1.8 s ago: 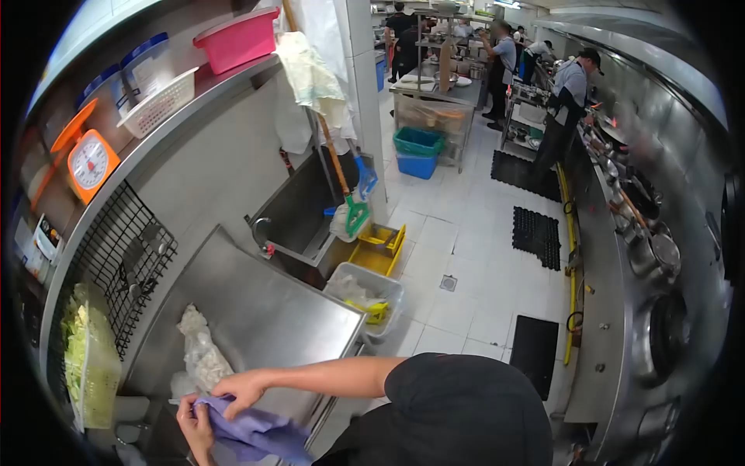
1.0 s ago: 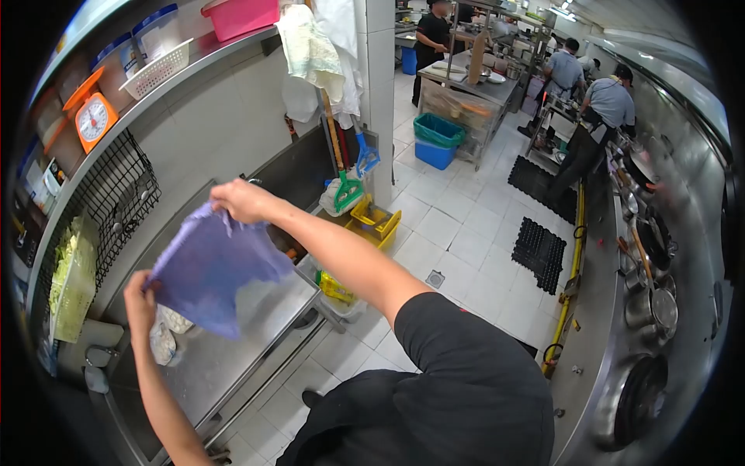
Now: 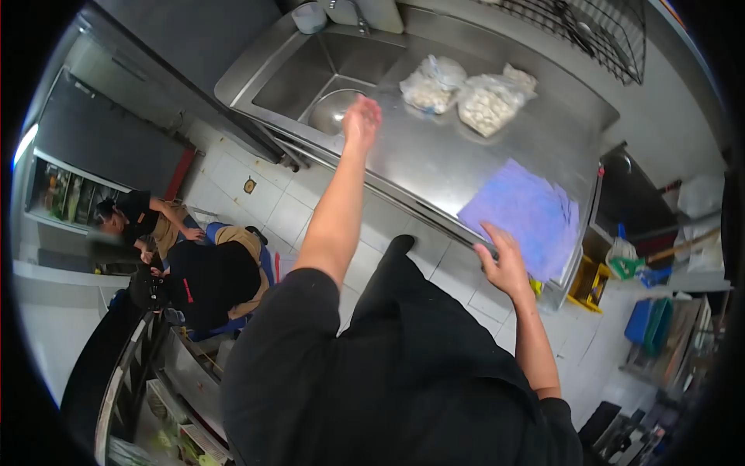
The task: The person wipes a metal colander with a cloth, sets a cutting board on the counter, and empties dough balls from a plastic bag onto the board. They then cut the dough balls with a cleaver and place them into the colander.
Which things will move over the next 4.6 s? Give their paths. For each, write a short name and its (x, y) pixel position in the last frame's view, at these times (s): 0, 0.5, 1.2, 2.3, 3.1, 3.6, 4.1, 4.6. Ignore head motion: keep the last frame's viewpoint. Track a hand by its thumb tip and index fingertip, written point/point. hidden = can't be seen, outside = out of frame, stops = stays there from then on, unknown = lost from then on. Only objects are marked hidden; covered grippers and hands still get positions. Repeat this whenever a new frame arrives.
white cutting board: (370, 14) (370, 14) (386, 10) (544, 202) (526, 195) stops
cleaver with dark handle: hidden hidden outside hidden hidden hidden outside (347, 64)
left hand: (362, 100)/(368, 105) (320, 49)/(322, 48) outside (550, 149)/(556, 139) (513, 205)/(523, 191) outside outside (345, 95)/(360, 91)
right hand: (478, 253)/(482, 231) (398, 68)/(412, 62) (417, 47)/(443, 37) (603, 207)/(605, 214) (631, 53)/(637, 55) (516, 77)/(519, 72) (430, 127)/(435, 120) (377, 100)/(375, 103)

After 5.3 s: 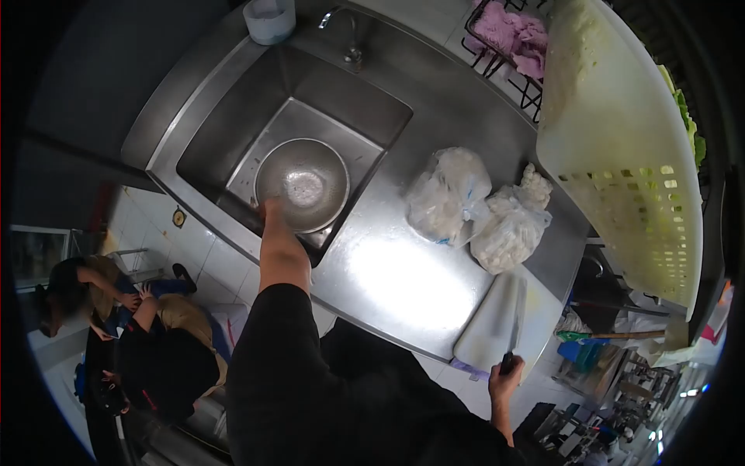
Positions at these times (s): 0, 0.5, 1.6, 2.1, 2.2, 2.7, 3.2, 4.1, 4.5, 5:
cleaver with dark handle: (516, 320) (518, 304) (512, 323) stops
metal colander: (302, 185) (275, 127) (283, 144) (304, 132) (298, 129) (295, 129) (306, 138) (244, 116) (283, 146) (289, 136)
pink cloth: (510, 37) (510, 37) (510, 37) (510, 37) (510, 37) (510, 37) (510, 37) (343, 115) (280, 160) (242, 162)
left hand: (268, 196)/(255, 202) (286, 170)/(290, 161) (237, 154)/(240, 145) (299, 97)/(309, 94) (300, 96)/(308, 92) (248, 129)/(258, 117) (258, 146)/(265, 144) (190, 136)/(198, 104) (230, 173)/(243, 144) (235, 186)/(235, 153)
right hand: (500, 364)/(513, 355) (510, 331)/(520, 323) (344, 148)/(348, 151) (337, 131)/(339, 135) (330, 100)/(328, 103) (290, 149)/(286, 132) (346, 79)/(345, 87) (482, 25)/(507, 22) (290, 188)/(302, 173) (255, 180)/(259, 161)

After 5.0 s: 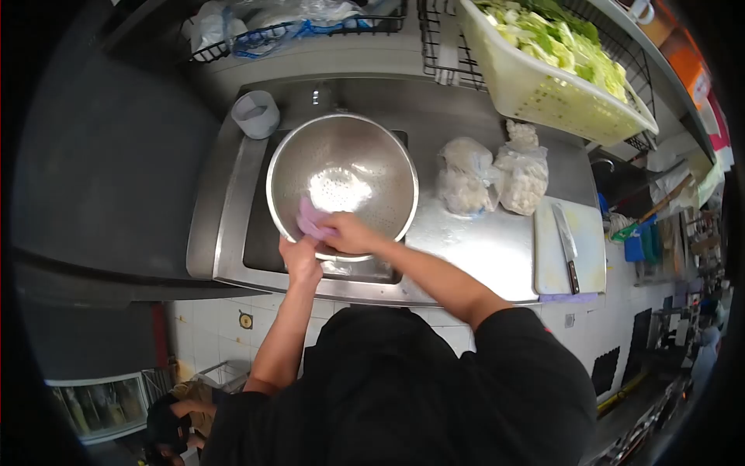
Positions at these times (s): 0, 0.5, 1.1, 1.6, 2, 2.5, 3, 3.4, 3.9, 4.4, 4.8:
metal colander: (342, 186) (322, 175) (302, 161) (305, 175) (310, 194) (339, 209) (458, 243) stops
pink cloth: (314, 221) (335, 151) (293, 207) (325, 190) (304, 128) (466, 260) (454, 204) (347, 169) (309, 163) (295, 173) (313, 200)
left hand: (318, 241)/(305, 218) (295, 230)/(285, 213) (273, 215)/(265, 198) (276, 226)/(269, 208) (282, 236)/(274, 219) (309, 264)/(304, 251) (391, 255)/(378, 250) (356, 193)/(340, 163) (320, 169)/(307, 153) (311, 193)/(313, 178) (316, 189)/(317, 186)
right hand: (330, 231)/(325, 217) (321, 174)/(316, 167) (305, 201)/(297, 195) (320, 188)/(318, 181) (332, 147)/(318, 139) (476, 238)/(464, 237) (469, 193)/(457, 180) (353, 143)/(347, 144) (312, 184)/(314, 161) (291, 176)/(286, 159) (291, 195)/(286, 218)

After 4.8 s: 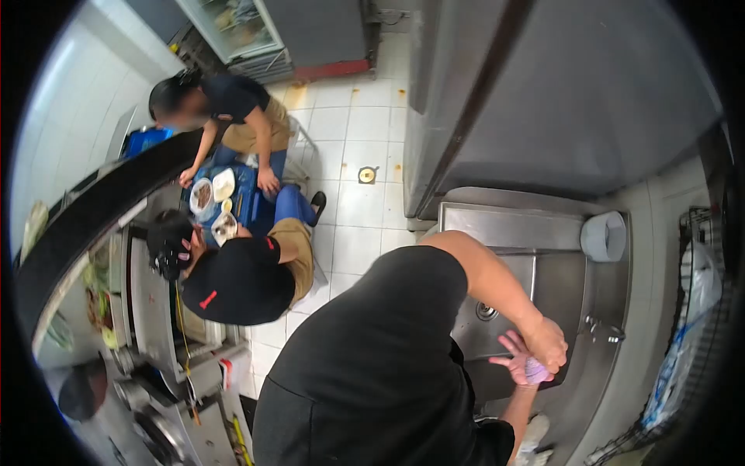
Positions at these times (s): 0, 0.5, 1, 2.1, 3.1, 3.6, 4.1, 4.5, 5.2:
metal colander: (472, 444) (472, 444) (472, 444) (472, 444) outside outside outside outside outside
pink cloth: (537, 370) hidden hidden outside outside outside outside outside outside
left hand: (544, 367)/(545, 363) (508, 327)/(507, 323) (520, 347)/(515, 343) (540, 348)/(529, 347) outside outside outside outside outside
right hand: (548, 361)/(523, 337) (502, 329)/(502, 331) (526, 322)/(529, 323) (513, 464)/outside outside outside outside outside outside

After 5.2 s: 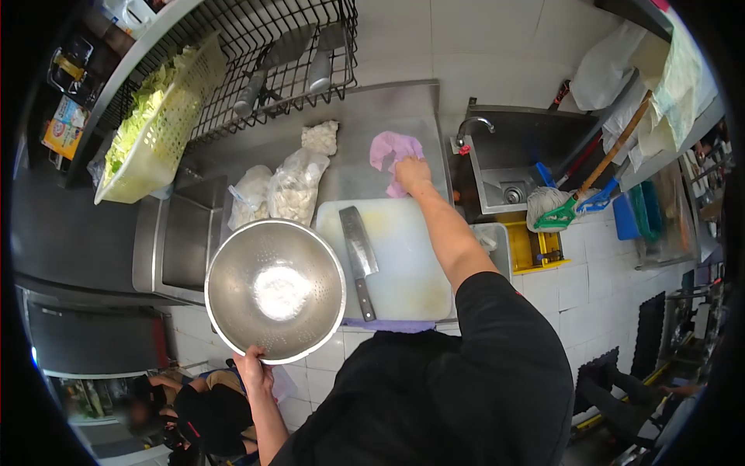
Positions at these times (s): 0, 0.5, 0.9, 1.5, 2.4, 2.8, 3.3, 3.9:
metal colander: (276, 291) (291, 262) (303, 240) (385, 143) stops
pink cloth: (395, 155) (382, 164) (384, 165) hidden hidden hidden hidden hidden
left hand: (260, 350)/(249, 334) (266, 325)/(258, 309) (273, 296)/(266, 277) (363, 179)/(366, 176) (263, 210)/(261, 204) (241, 212)/(233, 203) (265, 221)/(261, 204) (262, 230)/(261, 214)
right hand: (396, 176)/(400, 168) (373, 154)/(384, 129) (375, 161)/(385, 137) (490, 289)/(493, 288) (370, 309)/(384, 300) (356, 303)/(375, 298) stops

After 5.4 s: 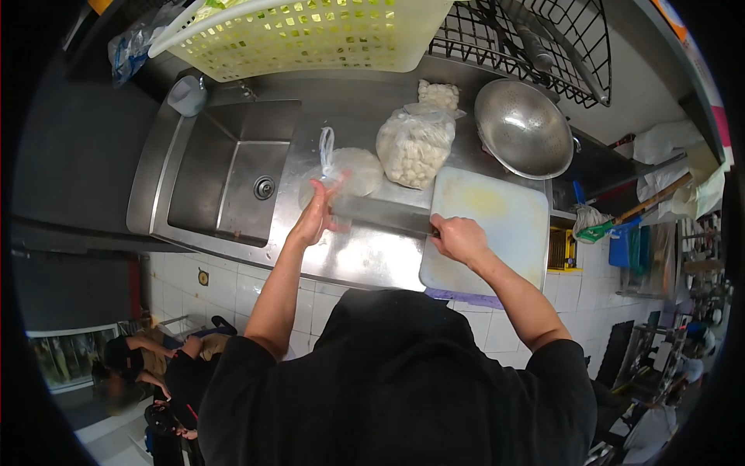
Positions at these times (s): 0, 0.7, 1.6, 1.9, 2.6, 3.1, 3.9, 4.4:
cleaver with dark handle: (390, 217) (416, 195) (452, 198) (490, 244) (493, 275) (505, 263) (550, 241) (521, 239)
crumpled plastic bag with blue print: (346, 177) (346, 177) (346, 174) (348, 168) (407, 202) stops
small clear bag of dough balls: (328, 210) (333, 206) (336, 194) (335, 185) (351, 147) (534, 214) (479, 191) (516, 217)
left hand: (311, 179)/(350, 176) (312, 183)/(332, 167) (330, 172)/(333, 158) (339, 175)/(345, 167) (333, 122)/(325, 124) (536, 178)/(528, 175) (469, 154)/(467, 153) (511, 188)/(508, 188)
right hand: (436, 239)/(441, 227) (448, 231)/(453, 223) (473, 238)/(481, 239) (489, 281)/(497, 291) (498, 311)/(494, 318) (511, 295)/(510, 308) (537, 264)/(532, 271) (520, 276)/(517, 279)

